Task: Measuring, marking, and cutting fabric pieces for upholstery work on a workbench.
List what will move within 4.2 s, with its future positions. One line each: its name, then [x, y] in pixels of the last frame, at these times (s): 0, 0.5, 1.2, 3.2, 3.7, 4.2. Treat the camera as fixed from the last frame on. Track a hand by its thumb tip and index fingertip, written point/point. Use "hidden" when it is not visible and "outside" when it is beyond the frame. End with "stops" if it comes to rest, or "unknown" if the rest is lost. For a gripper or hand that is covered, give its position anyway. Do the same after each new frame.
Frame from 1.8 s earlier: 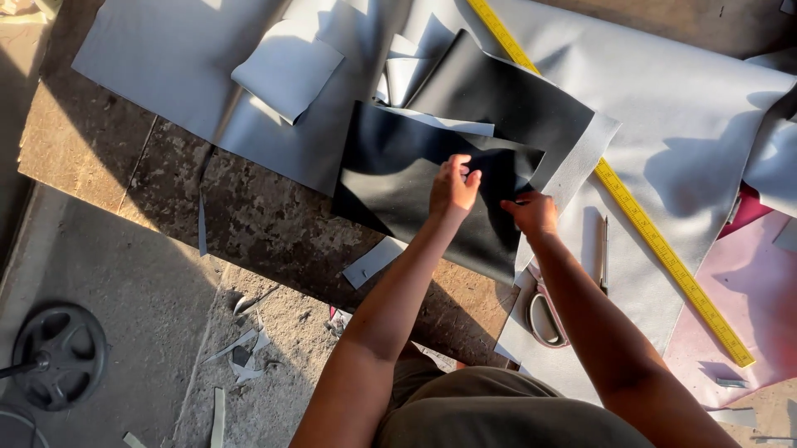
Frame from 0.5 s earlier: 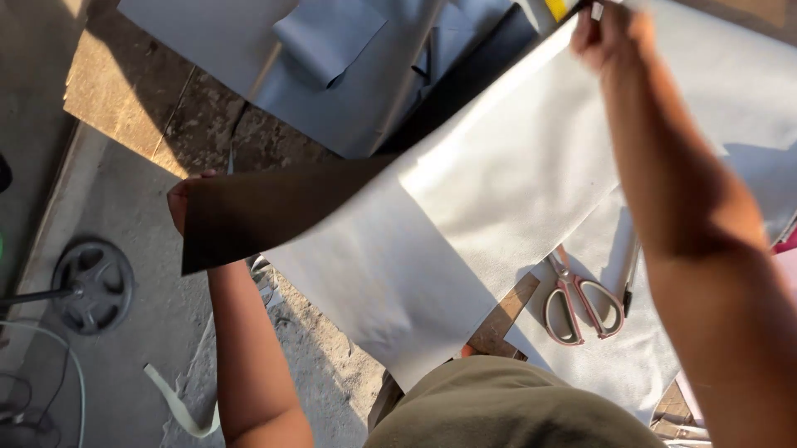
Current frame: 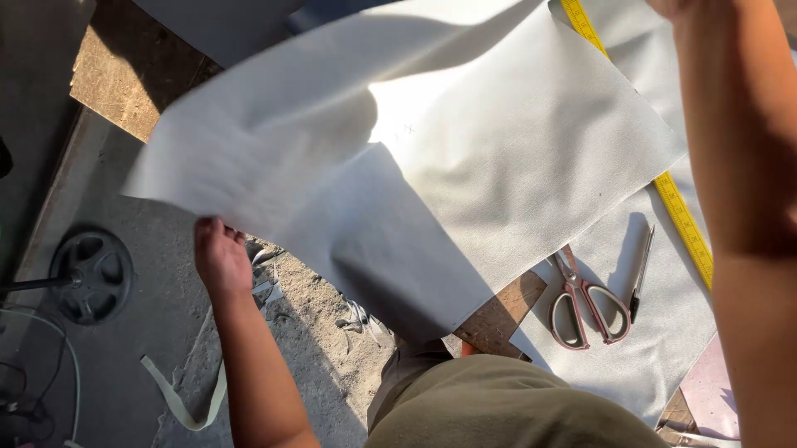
black vinyl sheet with grey backing: [423, 168] [483, 189] [465, 178] stops
grey vinyl cutout: [341, 28] [341, 28] [369, 50] [269, 30] [202, 94] [226, 132]
left hand: [216, 223]/[216, 220] [338, 274]/[345, 268] [332, 51]/[327, 40] [248, 43]/outside [202, 127]/[174, 94] [223, 163]/[201, 126]
right hand: outside/[676, 3] [641, 165]/[648, 173] [457, 59]/[468, 45] [437, 148]/[437, 130] [453, 65]/[470, 41] [440, 61]/[452, 43]

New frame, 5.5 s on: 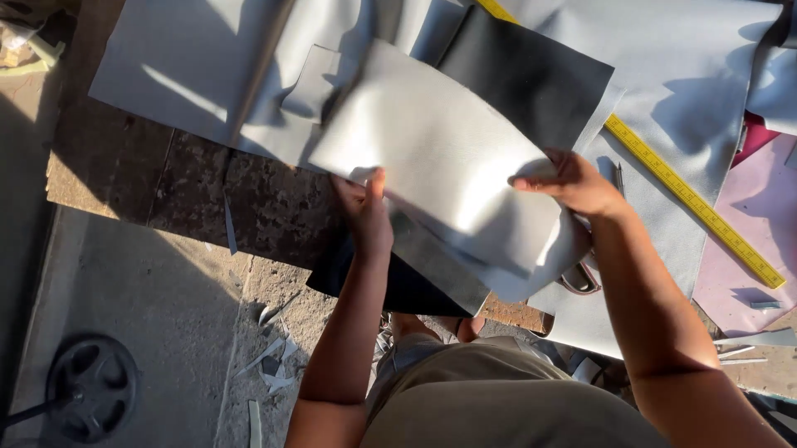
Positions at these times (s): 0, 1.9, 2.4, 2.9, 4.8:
black vinyl sheet with grey backing: [517, 112] [459, 180] [520, 22] outside outside
left hand: [382, 174]/[335, 158] [396, 216]/[370, 220] unknown
right hand: [509, 195]/[512, 178] [625, 176]/[621, 158] outside outside outside

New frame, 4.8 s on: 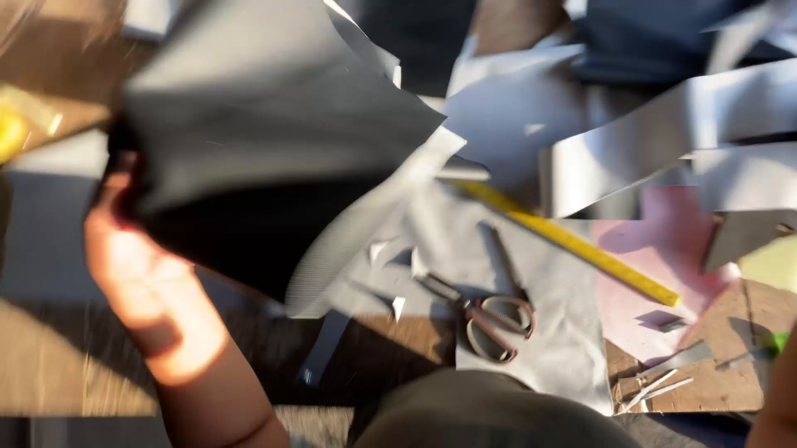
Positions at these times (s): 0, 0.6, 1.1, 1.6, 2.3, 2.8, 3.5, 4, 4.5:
black vinyl sheet with pen-marked backing: [280, 149] [220, 265] [242, 255] [258, 246] [203, 280] [257, 325] [222, 317] [220, 263] [238, 270]
long grey and black vinyl strip: [648, 143] [612, 143] stops
left hand: [130, 164]/[139, 131] [216, 372]/[173, 343] unknown
right hand: [759, 154]/[761, 150] [387, 204]/[387, 194] [334, 195]/[344, 177] [352, 186]/[353, 169] [241, 190]/[250, 173] [288, 408]/[307, 419] [276, 368]/[314, 370] [303, 239]/[297, 204] [203, 359]/[199, 354]

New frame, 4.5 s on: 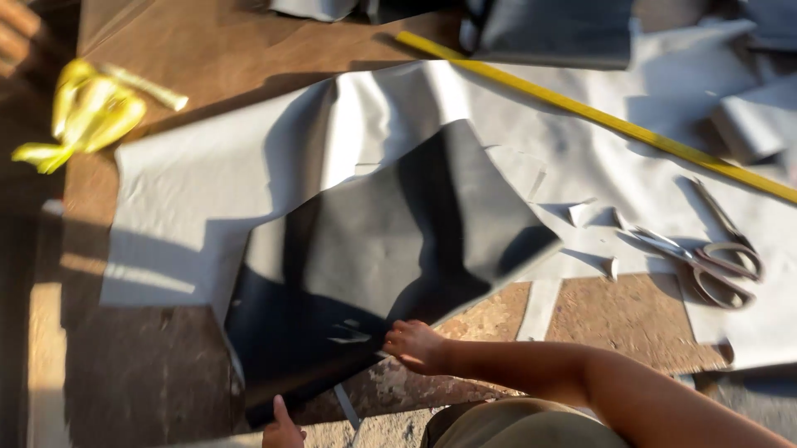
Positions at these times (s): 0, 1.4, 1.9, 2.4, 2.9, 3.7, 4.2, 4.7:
black vinyl sheet with pen-marked backing: [380, 268] hidden hidden [437, 35] stops
black vinyl panel with grey backing: hidden outside outside outside [474, 215] [560, 301] [576, 212] [346, 293]
long black vinyl strip: hidden outside outside outside [699, 119] [755, 90] outside outside
right hand: [396, 355]/[388, 351] outside outside outside [548, 305]/[543, 284] outside outside [576, 246]/[566, 238]

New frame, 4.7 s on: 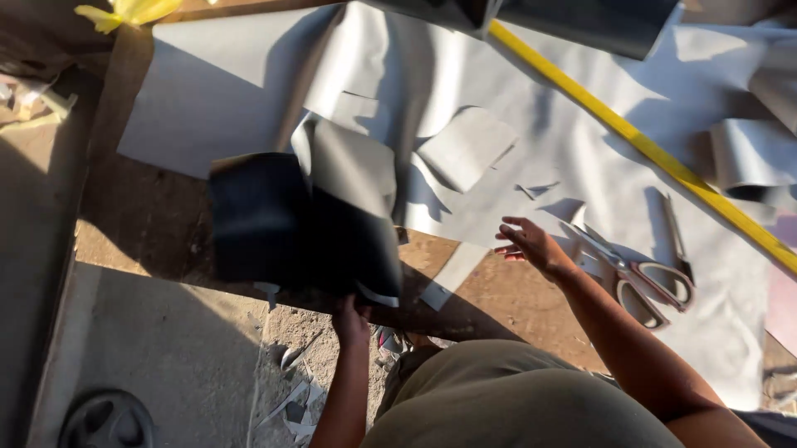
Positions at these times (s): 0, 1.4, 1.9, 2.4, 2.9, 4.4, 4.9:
black vinyl panel with grey backing: [305, 212] [277, 233] [280, 223] [330, 169] [296, 159] hidden hidden
rounded grey vinyl cutout: [467, 149] [379, 121] [381, 118] [381, 118] [381, 118] [494, 128] [381, 128]
left hand: [353, 287]/[346, 292] [310, 287]/[323, 294] [239, 309]/[244, 315] [245, 230]/[241, 219] [121, 200]/[127, 190] unknown
right hand: [498, 225]/[506, 220] [374, 151]/[365, 120] [366, 146]/[359, 126] unknown

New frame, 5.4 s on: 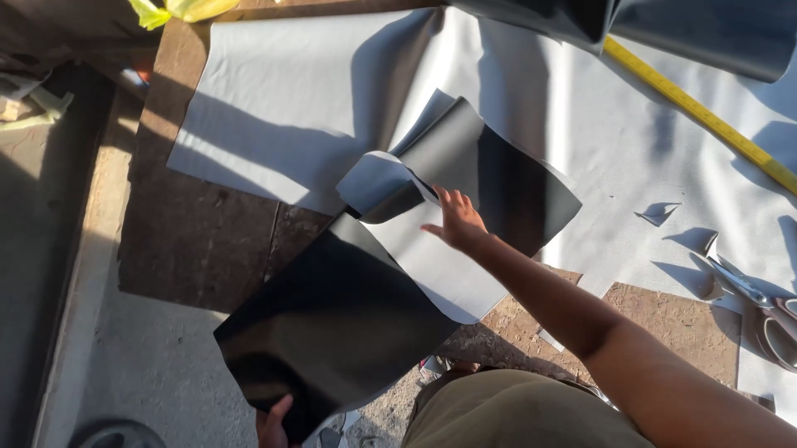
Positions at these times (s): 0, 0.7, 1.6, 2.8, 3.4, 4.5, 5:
black vinyl panel with grey backing: hidden [462, 209] outside hidden hidden hidden hidden
large grey vinyl sheet: [523, 106] [523, 106] [523, 106] [533, 157] [559, 165] [585, 214] [559, 213]
long yellow ruler: [716, 124] [716, 124] [716, 124] [716, 124] [716, 124] [716, 124] [591, 183]
right hand: [425, 227]/[437, 186] [696, 263]/[692, 262] outside outside [785, 286]/[793, 273] unknown

